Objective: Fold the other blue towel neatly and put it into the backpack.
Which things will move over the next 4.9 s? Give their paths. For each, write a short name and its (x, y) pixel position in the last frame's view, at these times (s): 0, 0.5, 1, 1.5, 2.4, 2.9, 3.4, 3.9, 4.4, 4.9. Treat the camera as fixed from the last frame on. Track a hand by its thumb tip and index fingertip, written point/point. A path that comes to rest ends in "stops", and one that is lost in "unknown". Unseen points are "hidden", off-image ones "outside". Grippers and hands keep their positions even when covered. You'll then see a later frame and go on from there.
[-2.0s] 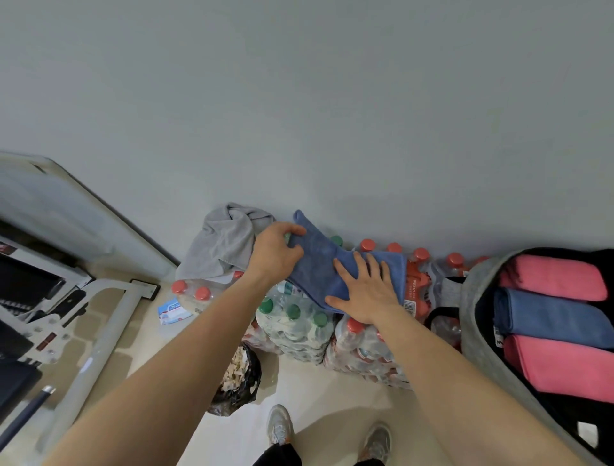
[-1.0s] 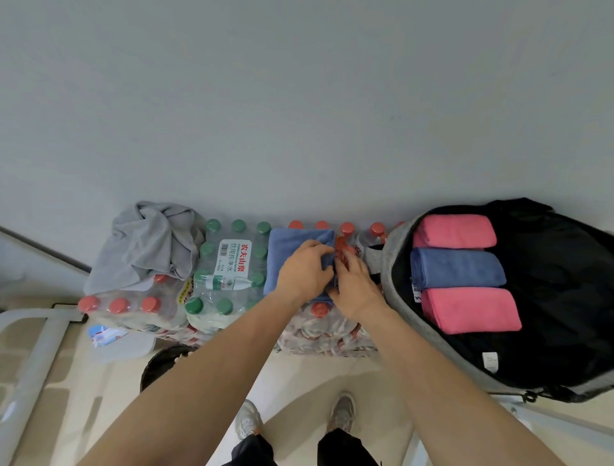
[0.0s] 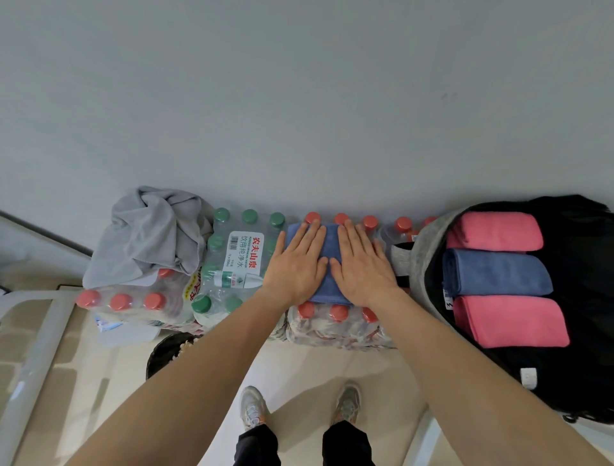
blue towel: (327, 261) (320, 266) (318, 272) (331, 270) (331, 269) (333, 269) (337, 273) (329, 261) (329, 271) (328, 273)
left hand: (323, 256)/(319, 228) (276, 264)/(276, 238) (298, 280)/(293, 261) (310, 241)/(302, 225) (327, 265)/(320, 241) (329, 265)/(325, 236) (311, 259)/(309, 235) (297, 243)/(300, 231) (292, 271)/(300, 259) (313, 262)/(302, 271)
right hand: (332, 257)/(345, 225) (325, 247)/(333, 237) (328, 265)/(324, 245) (349, 257)/(356, 251) (342, 260)/(344, 236) (335, 253)/(345, 223) (359, 260)/(354, 240) (354, 244)/(357, 234) (362, 272)/(356, 259) (342, 270)/(354, 269)

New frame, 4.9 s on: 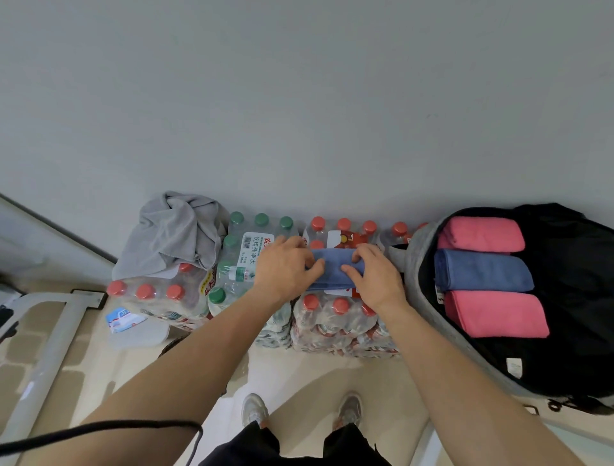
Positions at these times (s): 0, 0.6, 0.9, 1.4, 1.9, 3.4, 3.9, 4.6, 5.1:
blue towel: (332, 268) (336, 271) (335, 269) (332, 273) (355, 275) (514, 357) (510, 351) (511, 358) (504, 361)
left hand: (319, 257)/(309, 266) (330, 255)/(321, 250) (328, 254)/(320, 241) (325, 262)/(315, 252) (344, 272)/(330, 252) (494, 354)/(477, 324) (494, 324)/(488, 328) (492, 351)/(485, 321) (491, 346)/(496, 323)
right hand: (344, 267)/(355, 265) (343, 250)/(345, 243) (344, 252)/(344, 244) (336, 264)/(343, 247) (364, 278)/(377, 258) (529, 357)/(546, 358) (531, 358)/(549, 340) (529, 363)/(558, 350) (534, 361)/(538, 357)

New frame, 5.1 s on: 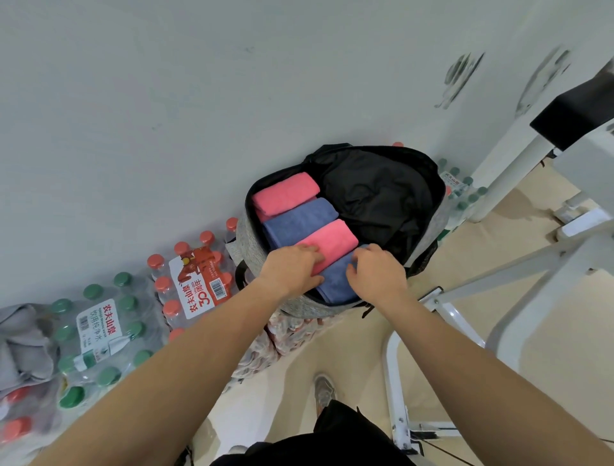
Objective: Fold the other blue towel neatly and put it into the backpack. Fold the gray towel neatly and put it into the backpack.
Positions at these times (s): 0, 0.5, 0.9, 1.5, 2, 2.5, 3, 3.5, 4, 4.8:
blue towel: (341, 279) (358, 265) stops
gray towel: (23, 348) (23, 348) (23, 348) (23, 348) (23, 348) (6, 355) outside (18, 273) outside (114, 290)
left hand: (323, 275)/(322, 256) (285, 259)/(290, 234) (274, 260)/(279, 234) (258, 245)/(263, 238) (70, 305)/(68, 291) outside outside outside outside (60, 269)/(32, 267)
right hand: (355, 266)/(359, 261) (297, 265)/(301, 229) (298, 253)/(304, 216) (272, 234)/(273, 212) (110, 265)/(105, 238) outside outside outside outside (16, 264)/(24, 256)

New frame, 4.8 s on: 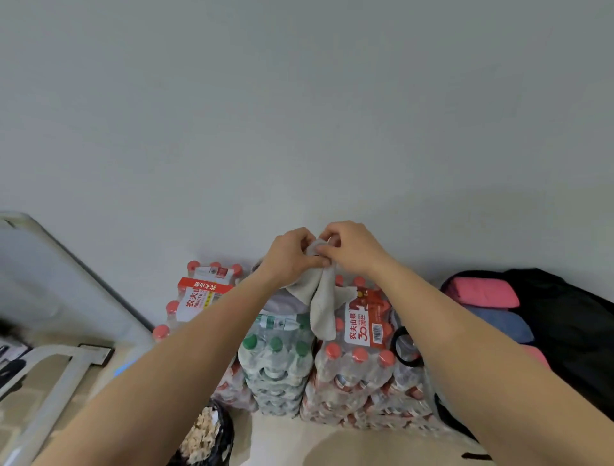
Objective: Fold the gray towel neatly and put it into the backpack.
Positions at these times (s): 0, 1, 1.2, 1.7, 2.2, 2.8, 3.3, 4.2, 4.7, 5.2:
gray towel: (312, 286) (329, 287) (329, 275) (332, 281) (360, 288) (370, 285) (367, 280) (365, 293) (363, 272) (373, 275)
left hand: (328, 263)/(314, 252) (313, 262)/(309, 270) (298, 267)/(286, 280) (262, 270)/(262, 274) (337, 292)/(346, 293) (391, 312)/(387, 311) (399, 312)/(399, 312) (356, 287)/(346, 294) (330, 298)/(314, 287) (312, 306)/(314, 302)
right hand: (315, 248)/(318, 244) (325, 260)/(323, 258) (354, 231)/(351, 230) (397, 246)/(394, 242) (387, 292)/(386, 283) (390, 312)/(395, 298) (406, 318)/(400, 298) (394, 238)/(383, 230) (383, 214)/(370, 208) (406, 220)/(393, 216)

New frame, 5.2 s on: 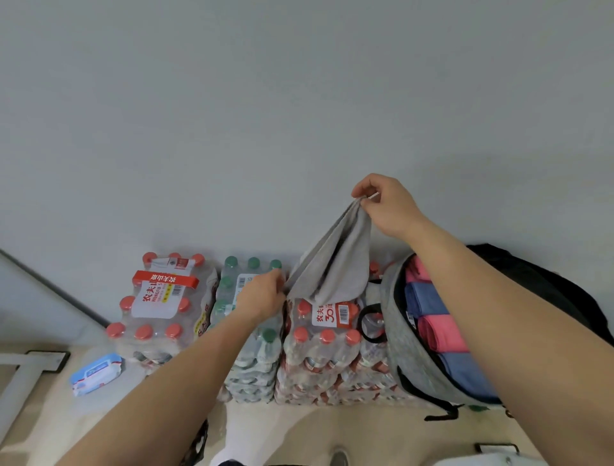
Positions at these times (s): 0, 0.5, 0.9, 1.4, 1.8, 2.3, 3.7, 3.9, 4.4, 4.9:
gray towel: (338, 258) (318, 263) (295, 238) (278, 224) (277, 303) (281, 286) (279, 294) (280, 295) (278, 297) (275, 296)
left hand: (277, 292)/(279, 288) (240, 258)/(246, 250) (208, 199)/(211, 197) (179, 173)/(189, 181) (201, 217)/(203, 222) (219, 225)/(226, 229) (248, 296)/(248, 286) (272, 293)/(265, 271) (237, 297)/(239, 277) (231, 287)/(220, 281)
right hand: (366, 201)/(353, 196) (372, 220)/(358, 219) (369, 180)/(357, 176) (364, 189)/(350, 183) (351, 228)/(342, 224) (346, 227)/(336, 226) (304, 288)/(305, 280) (279, 292)/(286, 269) (299, 295)/(308, 270) (285, 308)/(286, 274)

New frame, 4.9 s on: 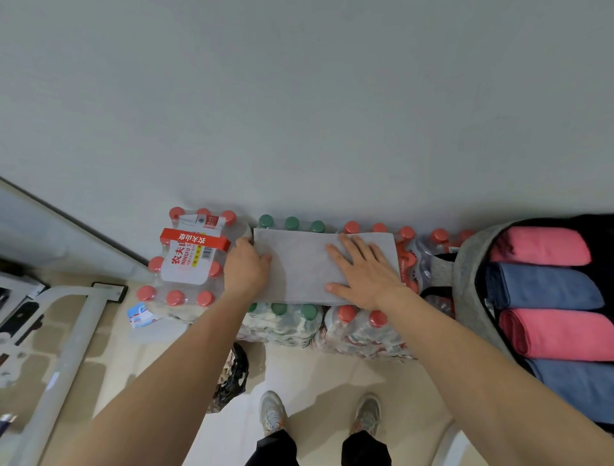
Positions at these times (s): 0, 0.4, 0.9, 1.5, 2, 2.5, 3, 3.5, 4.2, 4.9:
gray towel: (317, 267) (310, 255) (357, 263) (354, 262) (359, 267) (364, 266) (358, 270) (373, 275) (374, 280) (376, 283)
left hand: (266, 253)/(253, 245) (273, 223)/(266, 223) (361, 242)/(353, 232) (389, 265)/(379, 249) (348, 261)/(364, 259) (359, 257)/(353, 230) (320, 260)/(321, 237) (350, 259)/(343, 237) (373, 270)/(364, 241) (346, 265)/(343, 246)
right hand: (328, 282)/(330, 241) (313, 282)/(319, 238) (372, 280)/(379, 247) (390, 293)/(393, 261) (377, 252)/(370, 232) (367, 266)/(376, 235) (358, 249)/(362, 231) (389, 272)/(390, 251) (378, 268)/(381, 240) (397, 263)/(383, 237)

